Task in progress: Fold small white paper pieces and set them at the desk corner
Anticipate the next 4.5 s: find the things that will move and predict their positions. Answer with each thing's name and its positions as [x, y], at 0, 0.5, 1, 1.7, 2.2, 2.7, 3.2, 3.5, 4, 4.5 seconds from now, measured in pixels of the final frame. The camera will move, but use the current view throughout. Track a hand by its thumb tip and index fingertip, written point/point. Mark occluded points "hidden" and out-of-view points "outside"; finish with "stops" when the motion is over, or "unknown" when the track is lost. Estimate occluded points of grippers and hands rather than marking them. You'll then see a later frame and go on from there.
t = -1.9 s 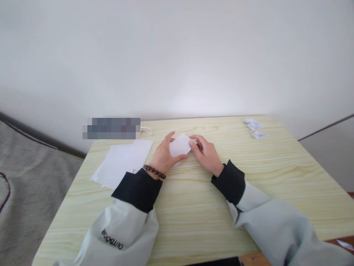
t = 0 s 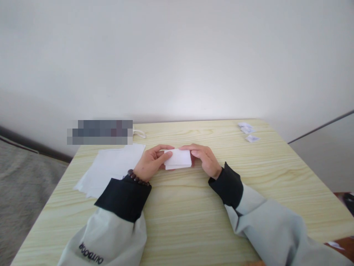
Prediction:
small white paper piece: [178, 159] [177, 160] [177, 160] [177, 160] [177, 161] [178, 163] [179, 165] [177, 166] [176, 164] [180, 165]
left hand: [175, 153]/[174, 150] [175, 152]/[175, 153] [176, 153]/[175, 152] [176, 154]/[175, 152] [177, 155]/[176, 153] [177, 155]/[177, 155] [179, 157]/[178, 158] stops
right hand: [191, 150]/[179, 150] [182, 155]/[181, 153] [182, 155]/[180, 152] [183, 155]/[181, 152] [183, 156]/[181, 152] [181, 157]/[179, 155] [182, 159]/[182, 160] [183, 160]/[184, 162] [186, 156]/[186, 155] [183, 160]/[183, 163]

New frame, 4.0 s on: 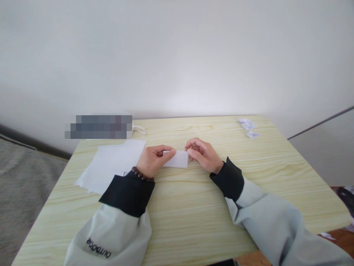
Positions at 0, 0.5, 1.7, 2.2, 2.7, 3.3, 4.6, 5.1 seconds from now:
right hand: [186, 152]/[186, 151] [184, 156]/[183, 159] [184, 153]/[182, 153] [185, 161]/[180, 160] [185, 159]/[180, 159] [185, 161]/[180, 161] [186, 163]/[180, 162] [186, 158]/[181, 157]

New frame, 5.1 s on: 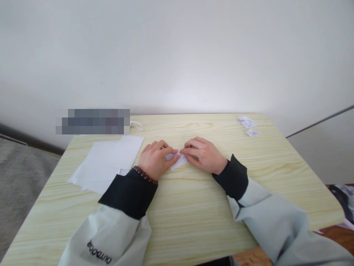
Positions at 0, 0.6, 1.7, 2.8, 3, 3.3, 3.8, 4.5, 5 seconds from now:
small white paper piece: [178, 160] [179, 159] [178, 163] [177, 164] [179, 165] [180, 163] [183, 159] [180, 147] [180, 146]
left hand: [178, 155]/[175, 153] [178, 155]/[177, 148] [178, 154]/[174, 160] [177, 155]/[175, 163] [176, 154]/[176, 162] [173, 155]/[178, 157] [175, 155]/[180, 155] [175, 153]/[178, 153] [176, 158]/[180, 155]
right hand: [185, 156]/[181, 154] [193, 155]/[189, 158] [185, 156]/[185, 159] [185, 155]/[186, 160] [187, 153]/[187, 160] [187, 152]/[189, 156] [189, 148]/[186, 148] [186, 155]/[183, 154] [186, 148]/[187, 150]

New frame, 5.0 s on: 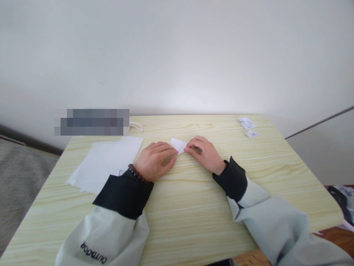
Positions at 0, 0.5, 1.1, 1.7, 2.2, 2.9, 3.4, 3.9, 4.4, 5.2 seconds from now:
right hand: [185, 149]/[186, 151] [183, 150]/[185, 150] [184, 150]/[184, 149] [186, 154]/[183, 154] [184, 158]/[181, 157] [185, 147]/[190, 150] [186, 146]/[189, 149] stops

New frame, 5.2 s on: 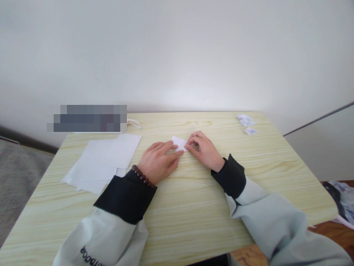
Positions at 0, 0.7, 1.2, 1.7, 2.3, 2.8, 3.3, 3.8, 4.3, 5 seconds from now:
left hand: [177, 159]/[183, 154] [177, 159]/[185, 153] [177, 158]/[184, 153] [177, 158]/[184, 153] [177, 158]/[181, 155] [177, 159]/[181, 156] [176, 159]/[182, 154] [172, 151]/[174, 141] [173, 152]/[174, 142] [174, 152]/[176, 149]
right hand: [186, 146]/[187, 147] [186, 146]/[187, 147] [187, 146]/[186, 147] [189, 149]/[186, 144] [188, 149]/[184, 141] [187, 148]/[182, 138] [187, 146]/[183, 138] [183, 150]/[180, 143] [183, 150]/[180, 143] [184, 152]/[177, 150]

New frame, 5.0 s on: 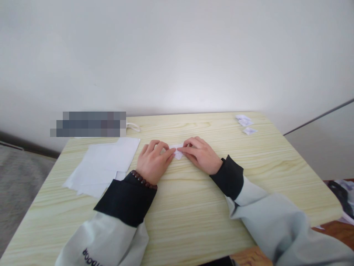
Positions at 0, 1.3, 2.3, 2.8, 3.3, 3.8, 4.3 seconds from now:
left hand: [173, 154]/[176, 151] [170, 151]/[170, 146] [176, 153]/[176, 155] [175, 153]/[172, 155] [174, 152]/[175, 159] [175, 153]/[174, 155] [174, 152]/[173, 157]
right hand: [183, 153]/[177, 151] [179, 152]/[177, 145] [179, 154]/[180, 154] [180, 154]/[180, 155] [182, 151]/[180, 151] [179, 153]/[185, 158] [182, 151]/[186, 159]

